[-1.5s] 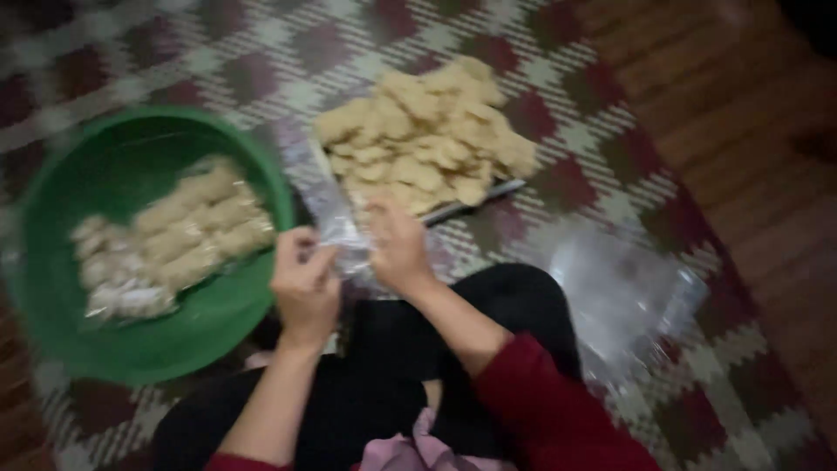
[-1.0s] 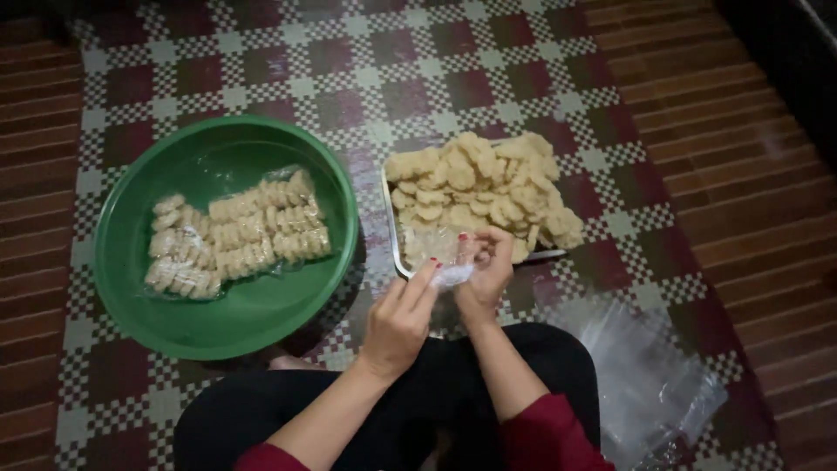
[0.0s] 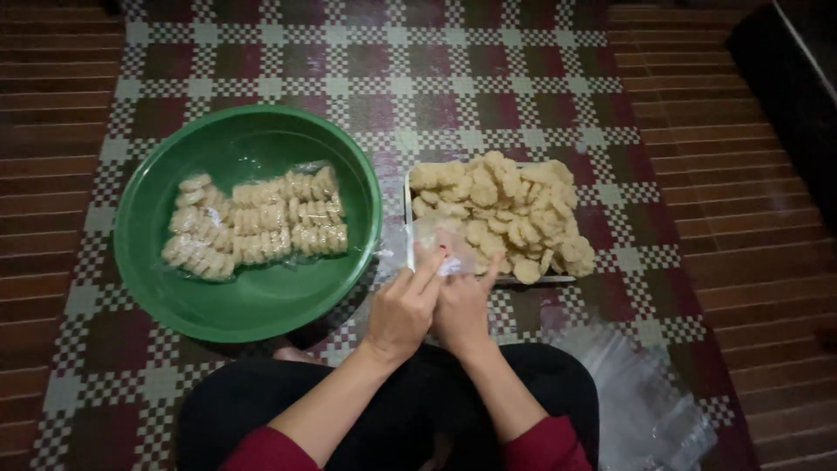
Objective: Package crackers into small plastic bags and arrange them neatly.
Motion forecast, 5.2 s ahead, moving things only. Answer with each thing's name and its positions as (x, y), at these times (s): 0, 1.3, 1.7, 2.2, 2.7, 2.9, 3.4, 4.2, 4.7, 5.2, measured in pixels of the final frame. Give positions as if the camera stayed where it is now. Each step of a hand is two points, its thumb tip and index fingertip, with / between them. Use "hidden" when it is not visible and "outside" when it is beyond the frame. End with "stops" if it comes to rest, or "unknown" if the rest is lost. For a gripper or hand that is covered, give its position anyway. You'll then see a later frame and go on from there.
clear plastic bag: (429, 249) (424, 230) (396, 231) (432, 237) (440, 248) (438, 248) (441, 254) (413, 280) (438, 256) (437, 260)
round rice cracker: hidden (539, 209) (421, 259) (422, 242) (436, 234) (431, 238) (413, 255) (390, 291) (414, 255) (404, 258)
left hand: (438, 274)/(441, 266) (399, 248)/(411, 225) (403, 262)/(413, 249) (443, 281)/(455, 274) (417, 254)/(394, 241) (440, 260)/(413, 234) (440, 259)/(430, 249) (407, 254)/(405, 247) (425, 266)/(403, 214) (438, 273)/(396, 209)
right hand: (429, 275)/(428, 260) (555, 212)/(557, 212) (428, 268)/(430, 254) (438, 262)/(442, 260) (439, 249)/(456, 257) (438, 257)/(449, 255) (423, 269)/(431, 261) (393, 306)/(405, 295) (419, 267)/(431, 260) (422, 275)/(430, 298)

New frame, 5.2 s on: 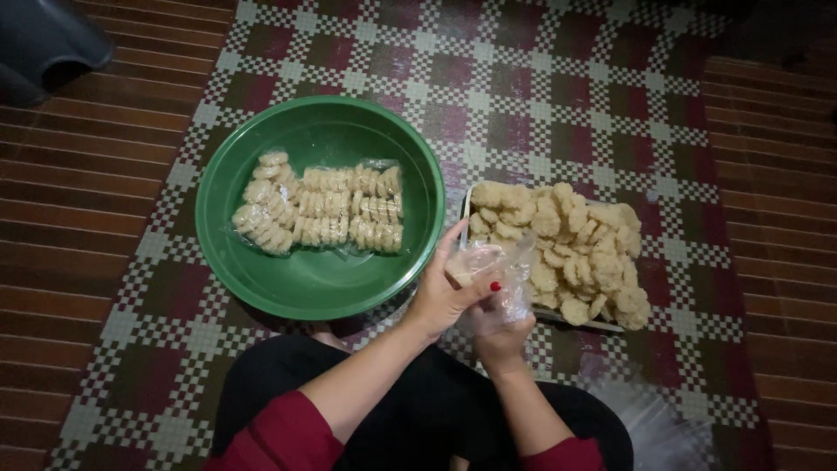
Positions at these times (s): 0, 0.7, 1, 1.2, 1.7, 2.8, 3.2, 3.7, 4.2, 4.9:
clear plastic bag: (494, 276) (483, 282) (466, 271) (465, 267) (443, 247) (450, 250) (465, 265) (470, 266) (446, 254) (433, 237)
round rice cracker: (462, 268) (450, 266) (434, 262) (426, 258) hidden (409, 239) (435, 257) (442, 256) hidden hidden
round rice cracker: hidden hidden hidden hidden hidden (460, 265) (458, 254) (457, 252) (426, 254) (410, 242)
left hand: (496, 289)/(460, 220) (492, 291)/(474, 231) (470, 270)/(457, 247) (456, 254)/(443, 247) (419, 223)/(424, 227) (439, 231)/(430, 216) (475, 269)/(459, 232) (480, 267)/(469, 233) (423, 229)/(424, 229) (402, 216)/(412, 212)
right hand: (475, 288)/(479, 312) (459, 285)/(463, 286) (426, 301)/(454, 279) (438, 298)/(476, 258) (562, 279)/(578, 272) (481, 278)/(483, 269) (482, 275)/(477, 260) (474, 270)/(473, 260) (471, 277)/(470, 289) (542, 274)/(549, 270)

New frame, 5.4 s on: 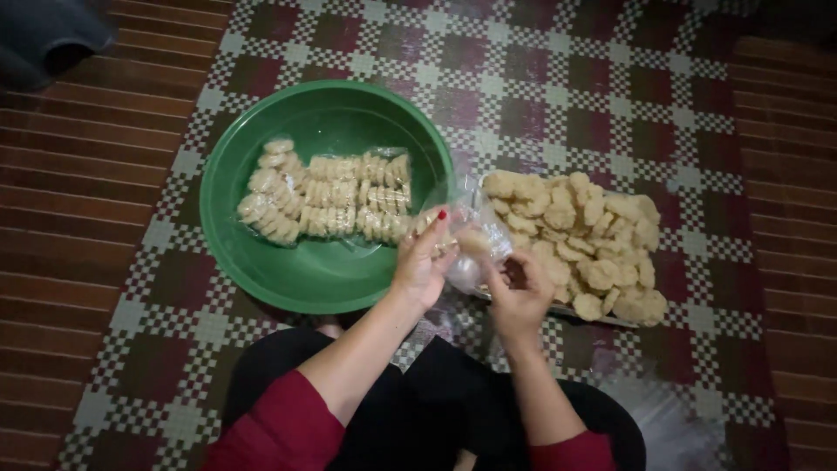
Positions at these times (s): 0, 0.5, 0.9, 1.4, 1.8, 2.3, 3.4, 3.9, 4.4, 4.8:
clear plastic bag: (464, 238) (477, 245) (479, 252) (478, 254) (474, 256) (456, 248) (446, 226) (467, 239) (480, 252) (486, 252)
round rice cracker: (433, 232) (448, 237) (456, 242) (455, 244) (450, 244) hidden hidden (434, 229) (451, 242) (457, 245)
round rice cracker: (473, 241) (493, 245) (472, 236) (470, 237) (465, 237) (427, 228) hidden (446, 223) (465, 234) (471, 238)
round rice cracker: hidden hidden hidden hidden hidden hidden (519, 254) (483, 241) (491, 242) (495, 239)
left hand: (443, 211)/(440, 206) (469, 239)/(460, 223) (488, 255)/(468, 224) (483, 256)/(470, 230) (475, 248)/(467, 241) (440, 227)/(432, 233) (420, 196)/(433, 198) (460, 225)/(444, 224) (483, 247)/(462, 226) (487, 252)/(468, 225)
right hand: (487, 261)/(500, 257) (486, 256)/(505, 257) (471, 273)/(494, 259) (470, 269)/(467, 250) (465, 267)/(464, 253) (446, 273)/(476, 235) (527, 261)/(535, 258) (484, 257)/(499, 262) (498, 254)/(504, 288) (502, 255)/(509, 290)

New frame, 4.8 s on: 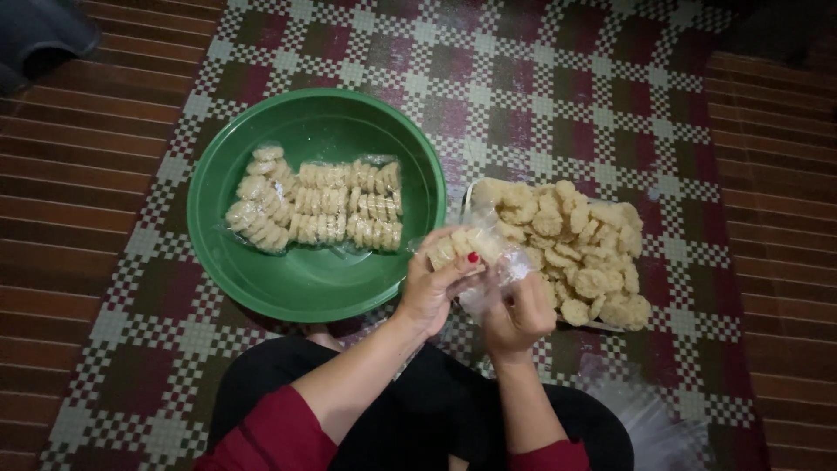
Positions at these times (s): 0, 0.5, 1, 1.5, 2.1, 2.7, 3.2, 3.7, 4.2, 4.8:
clear plastic bag: (476, 258) (478, 260) (472, 255) (472, 256) (447, 242) (452, 235) (434, 225) (438, 236) (466, 249) (492, 259)
round rice cracker: (435, 258) (435, 255) hidden hidden (413, 255) (415, 245) hidden hidden hidden hidden
round rice cracker: (447, 251) (447, 247) hidden hidden (420, 244) (422, 235) hidden hidden hidden hidden
round rice cracker: (462, 243) (461, 240) hidden hidden (426, 232) (429, 223) hidden hidden hidden hidden
round rice cracker: (485, 245) (478, 236) (459, 230) (461, 234) (432, 215) (435, 208) (421, 201) (424, 209) (456, 226) (478, 239)
round rice cracker: hidden hidden hidden hidden hidden hidden (509, 242) (480, 274) (481, 255) (500, 244)
left hand: (477, 258)/(458, 231) (472, 249)/(461, 222) (443, 230)/(455, 211) (439, 227)/(453, 217) (413, 218)/(428, 203) (413, 210)/(429, 195) (383, 196)/(415, 190) (388, 205)/(415, 197) (427, 223)/(440, 214) (457, 244)/(463, 226)
right hand: (493, 260)/(499, 295) (483, 265)/(490, 257) (443, 285)/(480, 238) (437, 288)/(493, 232) (529, 262)/(521, 259) (511, 253)/(511, 248) (510, 251)/(518, 256) (483, 288)/(497, 274) (490, 276)/(489, 300) (505, 258)/(517, 259)

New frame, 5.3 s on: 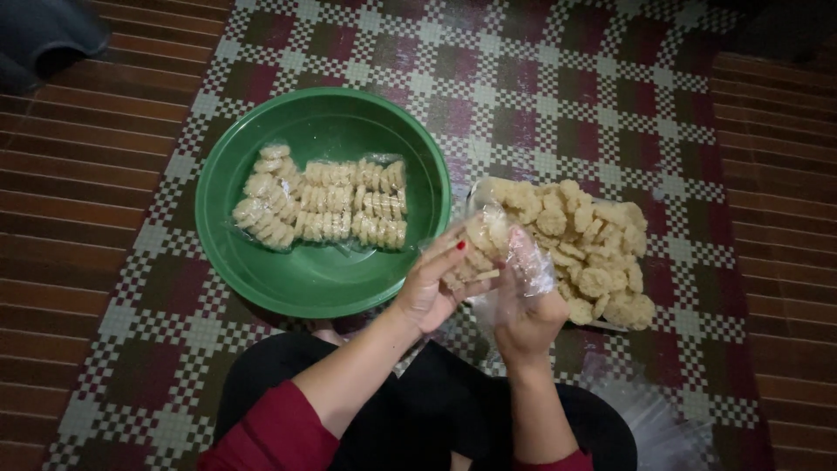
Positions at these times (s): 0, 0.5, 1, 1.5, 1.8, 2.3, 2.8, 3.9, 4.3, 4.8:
clear plastic bag: (492, 255) (490, 270) (478, 274) (481, 274) (480, 273) (461, 265) (448, 246) (439, 236) (444, 245) (458, 257)
round rice cracker: hidden (453, 293) (443, 303) (449, 302) (451, 303) (439, 297) (431, 280) (426, 274) (429, 282) (434, 292)
round rice cracker: hidden (463, 281) (453, 290) (449, 288) (447, 286) (444, 285) (434, 268) (426, 260) (430, 270) (438, 280)
round rice cracker: hidden (474, 269) (460, 278) (455, 276) (452, 275) (447, 273) (436, 255) (427, 247) (432, 257) hidden
round rice cracker: (480, 237) (483, 258) hidden hidden hidden hidden (439, 241) (428, 234) hidden hidden
round rice cracker: (497, 232) (491, 243) (468, 258) (465, 250) (464, 253) (446, 241) (440, 228) (429, 220) hidden hidden
round rice cracker: hidden hidden hidden hidden hidden hidden hidden (514, 228) (481, 248) (478, 243)
left hand: (464, 242)/(473, 219) (459, 247)/(466, 234) (457, 232)/(473, 235) (475, 266)/(475, 238) (478, 265)/(473, 236) (458, 244)/(453, 231) (437, 219)/(434, 216) (427, 211)/(423, 208) (436, 224)/(428, 215) (454, 240)/(442, 220)
right hand: (509, 258)/(517, 233) (500, 269)/(510, 278) (475, 277)/(477, 263) (478, 279)/(488, 251) (473, 274)/(491, 236) (495, 268)/(494, 265) (518, 275)/(522, 267) (524, 234)/(532, 231) (489, 262)/(502, 247) (494, 253)/(505, 253)

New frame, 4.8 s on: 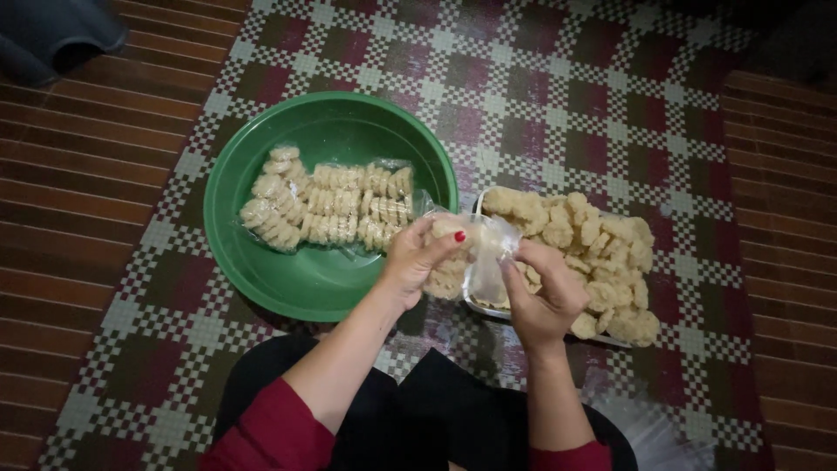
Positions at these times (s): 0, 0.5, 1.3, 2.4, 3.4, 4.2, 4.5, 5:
clear plastic bag: (467, 255) (471, 265) (479, 276) (486, 290) (557, 438) (566, 466) (563, 469) outside
round rice cracker: (442, 289) (444, 298) (447, 304) (453, 322) (526, 444) (525, 467) (521, 470) outside
round rice cracker: (446, 277) (449, 286) (452, 293) (459, 309) (543, 438) (541, 456) (537, 459) (531, 464)
round rice cracker: hidden hidden hidden (467, 297) (557, 432) (556, 445) (551, 447) (547, 454)
round rice cracker: (487, 242) (482, 246) (493, 262) (494, 264) (597, 456) outside outside outside
left hand: (464, 239)/(453, 219) (476, 256)/(467, 227) (474, 263)/(475, 236) (473, 274)/(474, 266) outside outside outside outside
right hand: (502, 252)/(514, 252) (502, 260)/(511, 255) (511, 271)/(526, 275) (514, 286)/(528, 289) outside outside outside outside

